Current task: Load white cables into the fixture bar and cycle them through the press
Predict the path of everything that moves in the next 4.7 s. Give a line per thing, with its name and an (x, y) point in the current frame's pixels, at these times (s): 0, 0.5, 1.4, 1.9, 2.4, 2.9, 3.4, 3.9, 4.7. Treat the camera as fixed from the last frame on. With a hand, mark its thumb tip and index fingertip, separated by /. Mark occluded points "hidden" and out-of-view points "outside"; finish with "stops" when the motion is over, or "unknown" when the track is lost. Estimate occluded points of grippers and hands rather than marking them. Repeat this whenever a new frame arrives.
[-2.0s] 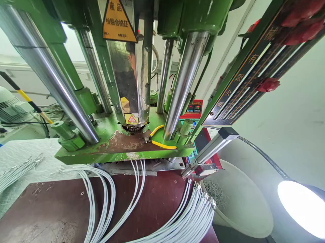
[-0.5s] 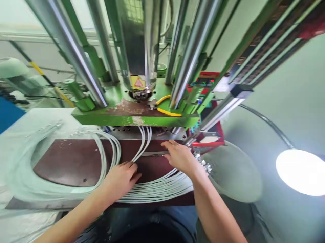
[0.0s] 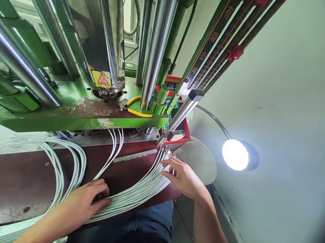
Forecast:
flat metal fixture bar: (135, 156) (135, 156) (135, 156) (135, 156) (135, 156) (132, 157) (164, 166) (164, 168) (165, 165)
bunch of white cables: hidden (119, 183) (163, 197) (162, 204) (167, 214) (152, 214) (155, 217) (157, 219) (160, 212)
left hand: (110, 199)/(104, 206) (109, 186)/(101, 197) unknown
right hand: (163, 174)/(160, 167) (133, 226)/(127, 212) (171, 165)/(161, 168) (158, 183)/(145, 198) (154, 199)/(140, 186) (137, 160)/(138, 155) (167, 170)/(158, 165) (169, 173)/(160, 165) (171, 171)/(162, 162)

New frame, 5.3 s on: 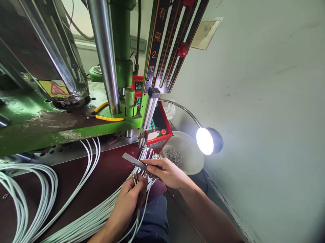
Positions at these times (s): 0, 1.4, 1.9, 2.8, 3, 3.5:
left hand: (149, 177)/(142, 188) (141, 173)/(137, 185) (143, 173)/(139, 188) (143, 173)/(142, 184) (130, 167)/(133, 167) (140, 173)/(138, 191)

